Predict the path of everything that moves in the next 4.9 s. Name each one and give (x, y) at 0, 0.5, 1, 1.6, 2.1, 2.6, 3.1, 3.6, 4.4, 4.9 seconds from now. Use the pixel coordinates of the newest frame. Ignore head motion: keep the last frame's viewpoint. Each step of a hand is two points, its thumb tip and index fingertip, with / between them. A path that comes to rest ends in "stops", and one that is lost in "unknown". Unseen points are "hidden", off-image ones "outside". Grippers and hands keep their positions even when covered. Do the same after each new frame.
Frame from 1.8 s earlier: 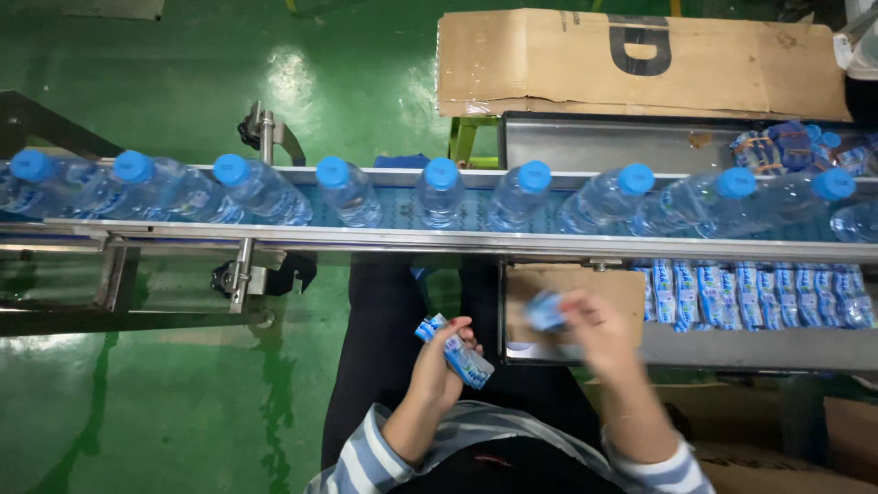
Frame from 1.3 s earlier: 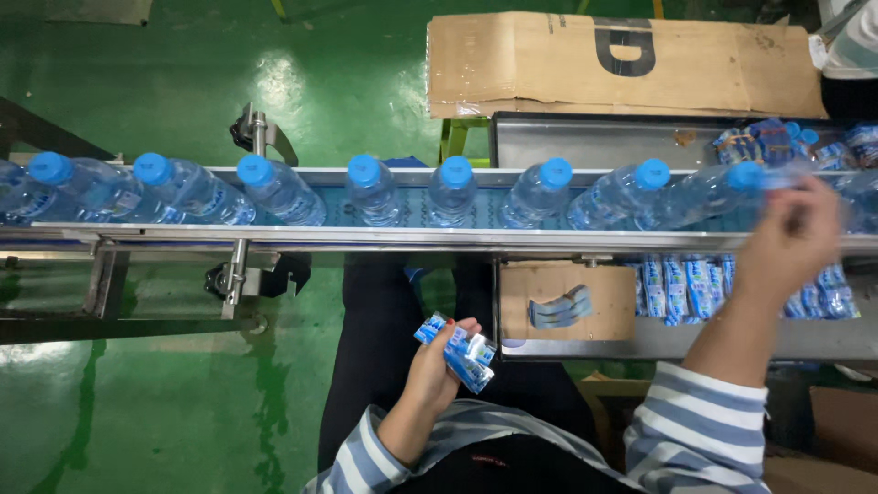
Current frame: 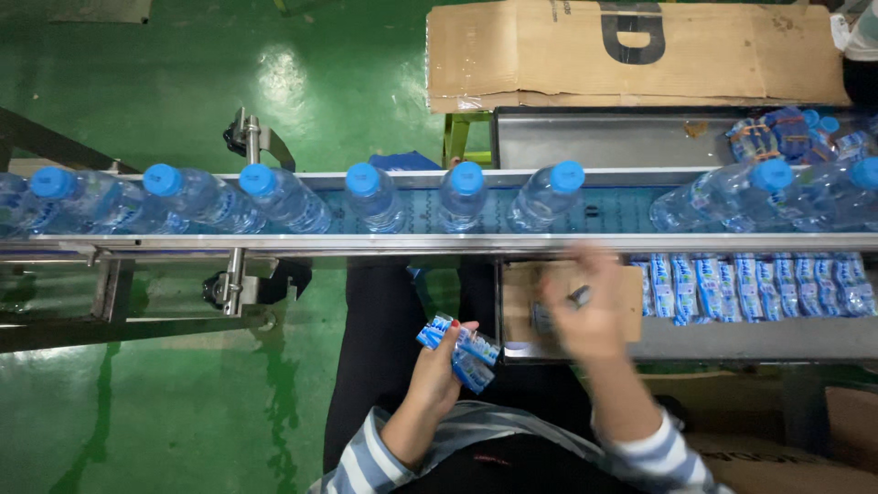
bunch of blue sleeve labels: (461, 351) (452, 350) (456, 353) (453, 355) (452, 356) (447, 356) hidden hidden (438, 351) (433, 344)
blue sleeve label: hidden (469, 343) (471, 343) (477, 336) (528, 311) (686, 160) (515, 187) (445, 195) stops
blue sleeve label: hidden hidden hidden hidden hidden hidden hidden hidden (446, 345) (462, 282)
left hand: (455, 325)/(474, 326) (463, 331)/(469, 327) (461, 330)/(460, 331) (456, 327)/(461, 329) (455, 326)/(464, 333) (443, 330)/(461, 340) unknown
right hand: (549, 281)/(574, 249) (484, 354)/(480, 351) (487, 350)/(486, 349) (497, 343)/(496, 344) (546, 318)/(540, 315) (679, 195)/(674, 201) (494, 205)/(541, 144) (472, 263)/(525, 190) (459, 345)/(461, 331) (503, 264)/(498, 268)

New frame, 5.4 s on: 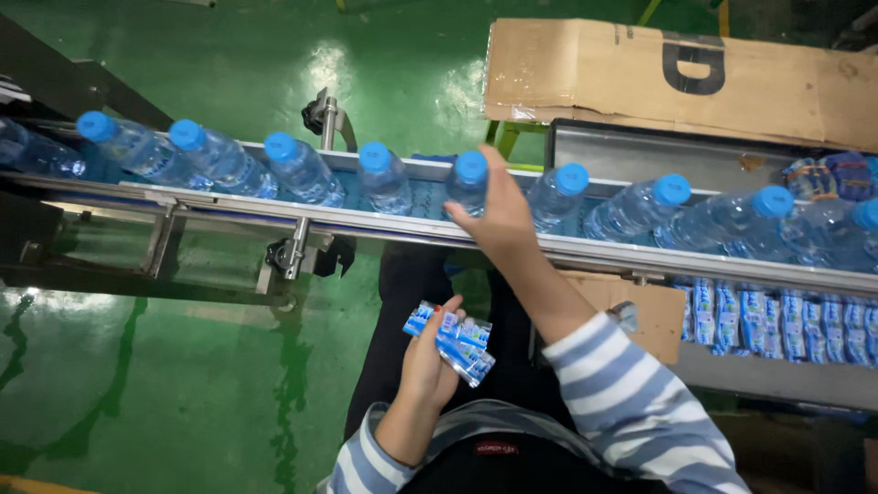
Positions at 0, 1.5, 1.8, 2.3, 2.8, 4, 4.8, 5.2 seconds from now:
bunch of blue sleeve labels: (451, 342) (458, 340) (465, 346) stops
blue sleeve label: (468, 188) (297, 166) (297, 166) (297, 166) (297, 166) hidden hidden hidden
blue sleeve label: hidden hidden (507, 322) (790, 164) (671, 196) (394, 170) stops
blue sleeve label: hidden hidden hidden hidden hidden (493, 324) (659, 203) (590, 201)
left hand: (440, 309)/(457, 298) (461, 313)/(469, 305) (471, 317)/(476, 317) (467, 318)/(488, 312) (473, 318)/(491, 311) (478, 320)/(484, 321) (474, 317)/(488, 315) (475, 317)/(482, 312)
right hand: (449, 207)/(481, 150) (501, 328)/(517, 295) (512, 330)/(510, 327) (769, 216)/(752, 216) (645, 213)/(662, 225) (505, 341)/(504, 334) (638, 214)/(693, 203) (564, 273)/(629, 230)

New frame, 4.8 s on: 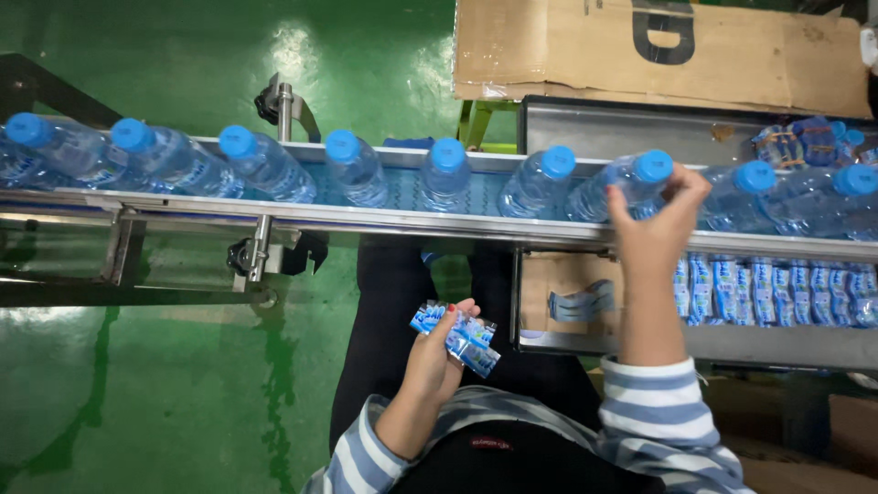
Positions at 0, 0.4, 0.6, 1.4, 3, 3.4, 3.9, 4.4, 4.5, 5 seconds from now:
bunch of blue sleeve labels: (457, 336) (452, 336) (450, 339) (477, 338) (466, 342) (476, 345) (498, 306) (476, 319) (477, 324) (467, 350)
blue sleeve label: (631, 185) (560, 188) (560, 188) (560, 188) (560, 188) (560, 188) hidden hidden hidden hidden
blue sleeve label: hidden hidden (470, 344) (799, 195) (512, 184) (512, 184) hidden hidden hidden hidden
blue sleeve label: hidden hidden hidden hidden (566, 309) (666, 188) (584, 197) (447, 230) stops
blue sleeve label: hidden hidden hidden hidden hidden hidden hidden (463, 378) (464, 377) (597, 281)
left hand: (454, 307)/(468, 303) (455, 307)/(462, 301) (463, 311)/(465, 305) (465, 311)/(488, 302) (466, 310)/(482, 309) (473, 314)/(490, 305) (497, 274)/(507, 274) (494, 294)/(483, 308) (490, 300)/(486, 302) (465, 325)/(465, 327)
right hand: (613, 194)/(667, 181) (541, 259)/(604, 211) (474, 335)/(479, 323) (799, 211)/(776, 221) (575, 307)/(563, 298) (655, 179)/(682, 188) (607, 180)/(621, 218) (504, 312)/(507, 308) (505, 321)/(504, 312) (603, 259)/(596, 274)

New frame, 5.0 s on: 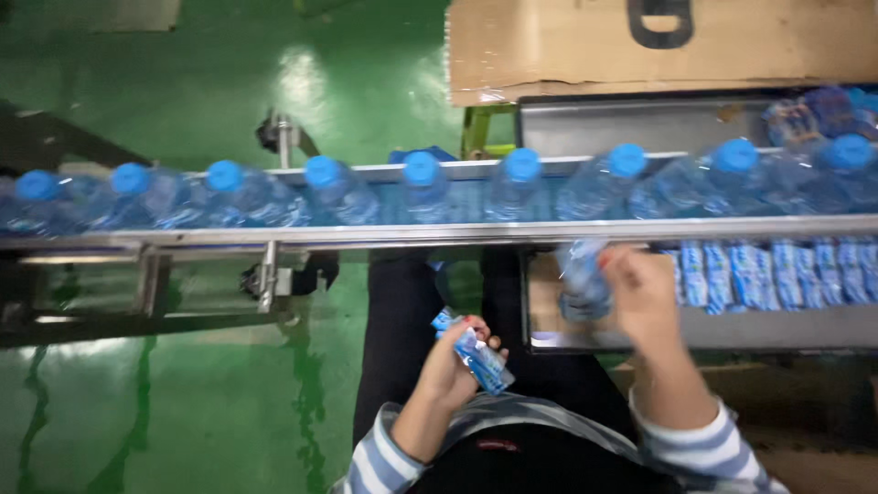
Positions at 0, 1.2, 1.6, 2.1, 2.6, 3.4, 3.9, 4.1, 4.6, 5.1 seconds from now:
blue sleeve label: (583, 269) (465, 177) stops
blue sleeve label: hidden (503, 339) (548, 317) (544, 318) (560, 315) (795, 173) (683, 187) (273, 180) stops
blue sleeve label: hidden hidden hidden hidden hidden hidden hidden hidden (517, 336) (608, 183)
left hand: (473, 327)/(473, 329) (490, 330)/(488, 327) (484, 324)/(504, 319) (484, 315)/(507, 319) (483, 324)/(494, 325) (487, 319)/(501, 322) (494, 321)/(508, 324) (493, 324)/(500, 321) (498, 325)/(498, 319) (478, 322)/(499, 314)
right hand: (608, 261)/(602, 276) (509, 347)/(508, 335) (555, 311)/(550, 322) (549, 314)/(545, 321) (569, 313)/(566, 313) (748, 194)/(782, 201) (628, 217)/(720, 157) (600, 270)/(646, 236) (526, 338)/(522, 335) (612, 188)/(628, 198)

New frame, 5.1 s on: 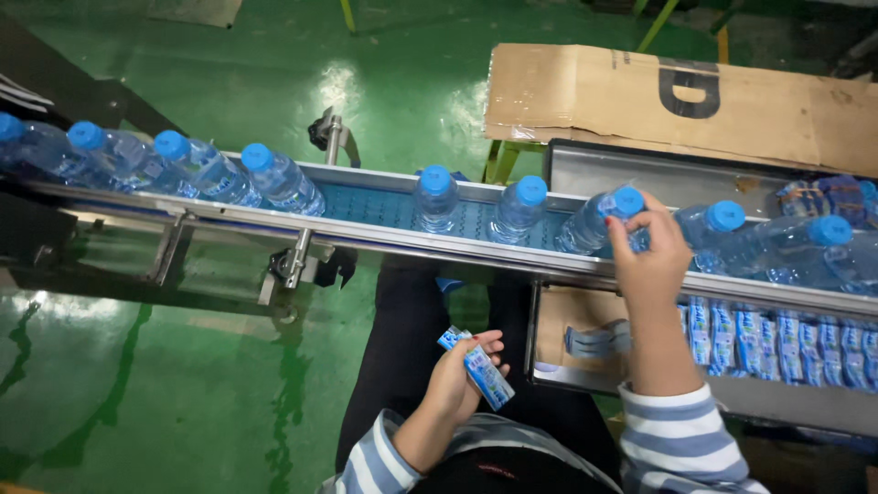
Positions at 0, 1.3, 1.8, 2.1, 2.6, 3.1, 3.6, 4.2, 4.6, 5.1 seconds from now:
bunch of blue sleeve labels: (479, 368) (474, 363) (489, 367) (482, 365) (463, 355) (466, 364) (385, 322) (264, 259) (428, 350) (448, 349)
blue sleeve label: (613, 210) (140, 161) (140, 161) (140, 161) (140, 161) (140, 161) (140, 161) (140, 161) (140, 161) hidden
blue sleeve label: hidden (496, 363) (599, 182) (524, 208) (460, 204) (460, 204) (338, 187) (285, 175) stops
blue sleeve label: hidden hidden hidden hidden hidden (505, 327) (713, 231) (713, 192) (560, 213) (328, 182)
left hand: (476, 341)/(498, 334) (491, 342)/(480, 345) (478, 336)/(501, 331) (470, 329)/(493, 325) (459, 328)/(465, 327) (462, 325)/(475, 325) (366, 192)/(318, 182) (262, 233)/(255, 224) (413, 308)/(440, 305) (465, 324)/(468, 322)
right hand: (616, 218)/(630, 229) (511, 364)/(509, 364) (607, 205)/(603, 209) (506, 218)/(542, 182) (461, 291)/(496, 230) (524, 338)/(521, 332) (750, 229)/(738, 249) (696, 212)/(683, 221) (532, 227)/(586, 186) (480, 360)/(482, 345)

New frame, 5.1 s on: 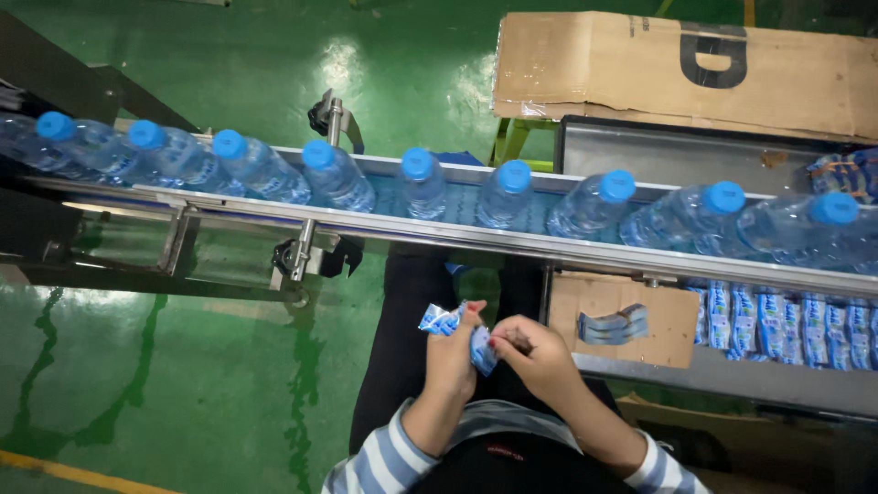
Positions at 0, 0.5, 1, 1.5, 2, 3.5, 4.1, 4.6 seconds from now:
bunch of blue sleeve labels: (457, 333) (466, 340) (480, 348) (477, 345) (465, 341) (478, 345) (483, 349) (485, 347)
blue sleeve label: (481, 347) (492, 335) (825, 224) (672, 214) (598, 209) stops
blue sleeve label: hidden hidden hidden hidden (491, 357) (585, 206) stops
blue sleeve label: hidden hidden hidden hidden hidden (500, 353) (581, 310) outside
left hand: (473, 309)/(476, 306) (477, 308)/(482, 308) (471, 315)/(497, 310) (470, 310)/(489, 313) (485, 315)/(490, 315) (489, 320)/(499, 318) (481, 327)/(503, 315) (481, 318)/(503, 314)
right hand: (489, 345)/(491, 330) (510, 343)/(507, 333) (831, 229)/(816, 232) (635, 232)/(725, 179) (500, 353)/(498, 344) (514, 350)/(512, 340) (607, 327)/(608, 314) outside

